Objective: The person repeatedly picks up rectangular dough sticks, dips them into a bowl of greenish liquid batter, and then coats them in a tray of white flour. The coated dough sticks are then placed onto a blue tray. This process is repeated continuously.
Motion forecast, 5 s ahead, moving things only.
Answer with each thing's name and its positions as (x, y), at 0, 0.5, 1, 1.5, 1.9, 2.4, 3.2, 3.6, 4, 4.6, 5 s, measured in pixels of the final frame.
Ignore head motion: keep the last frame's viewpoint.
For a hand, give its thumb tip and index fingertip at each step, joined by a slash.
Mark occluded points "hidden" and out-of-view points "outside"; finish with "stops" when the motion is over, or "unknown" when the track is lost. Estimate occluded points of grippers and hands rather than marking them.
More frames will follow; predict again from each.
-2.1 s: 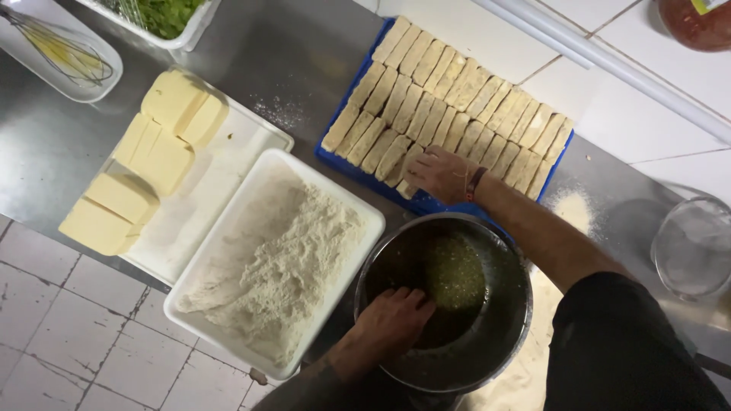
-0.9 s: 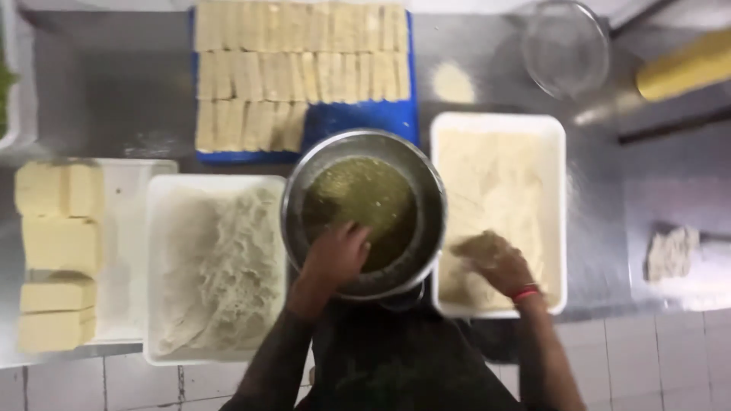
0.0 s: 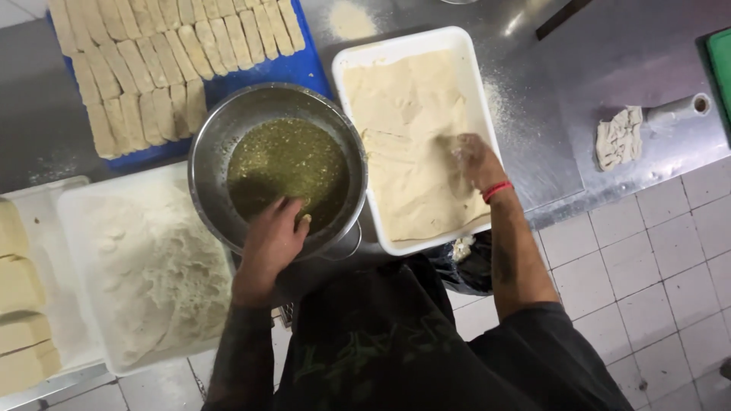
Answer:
breaded stick: (459, 158) (454, 167) (454, 167) (451, 148) (284, 25) (228, 112) (207, 97) stops
breaded stick: hidden hidden hidden hidden hidden hidden (423, 107) (390, 141) (393, 122) (389, 130) (417, 121)
left hand: (306, 218)/(304, 207) (312, 217)/(306, 206) (310, 214)/(306, 201) (300, 216)/(299, 203) (316, 222)/(308, 200) (312, 204)/(313, 192) (305, 214)/(303, 195) (314, 203)/(315, 188) (318, 214)/(318, 202) (316, 208)/(315, 197) (312, 210)/(307, 204)
right hand: (464, 147)/(460, 137) (449, 160)/(462, 161) (447, 169)/(459, 168) (452, 136)/(443, 132) (295, 26)/(288, 14) (217, 106)/(216, 109) (405, 118)/(424, 106) (383, 160)/(386, 124) (391, 140)/(391, 123) (379, 135)/(385, 123) (431, 113)/(432, 96)

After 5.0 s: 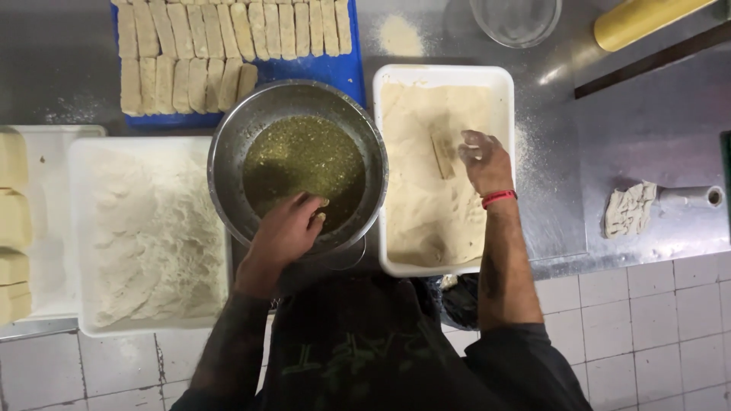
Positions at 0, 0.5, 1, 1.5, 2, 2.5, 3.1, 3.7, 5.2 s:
breaded stick: (443, 153) (454, 151) (308, 71) (264, 95) (263, 72) stops
breaded stick: hidden hidden hidden hidden hidden hidden (445, 170) (435, 156) (452, 158)
left hand: (324, 219)/(319, 211) (321, 213)/(320, 202) (321, 212)/(322, 204) (319, 203)/(325, 186) (330, 214)/(333, 188) (341, 205)/(346, 188) (328, 226)/(329, 211) (324, 222)/(321, 211) (321, 211)/(325, 199)
right hand: (459, 150)/(463, 134) (468, 138)/(462, 138) (338, 65)/(306, 66) (266, 84)/(262, 87) (339, 45)/(337, 37) (401, 205)/(415, 170) (475, 161)/(449, 150) (452, 155)/(460, 142) (444, 175)/(455, 148)

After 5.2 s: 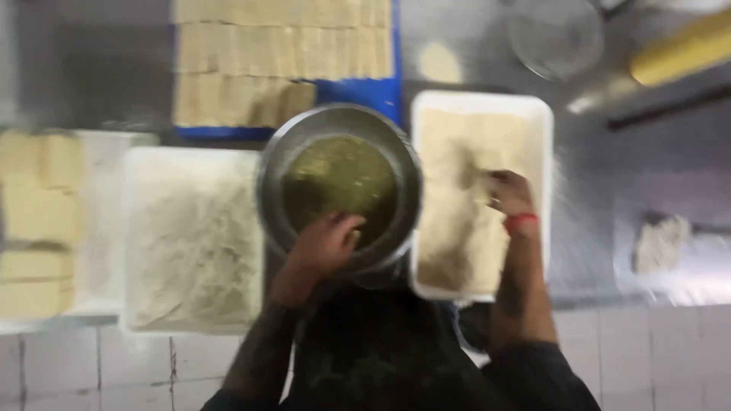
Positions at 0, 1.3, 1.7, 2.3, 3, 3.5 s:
breaded stick: (485, 186) (331, 90) stops
left hand: (359, 232)/(362, 220) (373, 209)/(371, 210) (367, 233)/(369, 218) (375, 247)/(378, 230) (384, 254)/(386, 236) (382, 245)/(382, 230)
right hand: (477, 202)/(489, 176) (339, 98)/(337, 92) (431, 230)/(447, 172) (424, 186)/(440, 142) (475, 240)/(464, 206) (451, 184)/(442, 155)

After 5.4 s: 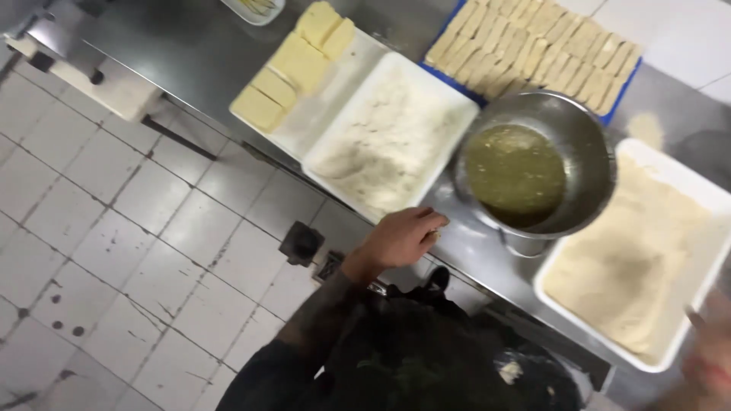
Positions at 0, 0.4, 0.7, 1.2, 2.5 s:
left hand: (436, 236)/(443, 227) (334, 234)/(340, 221) (304, 215)/(307, 209) (236, 157)/(236, 148) (193, 70)/(209, 70)

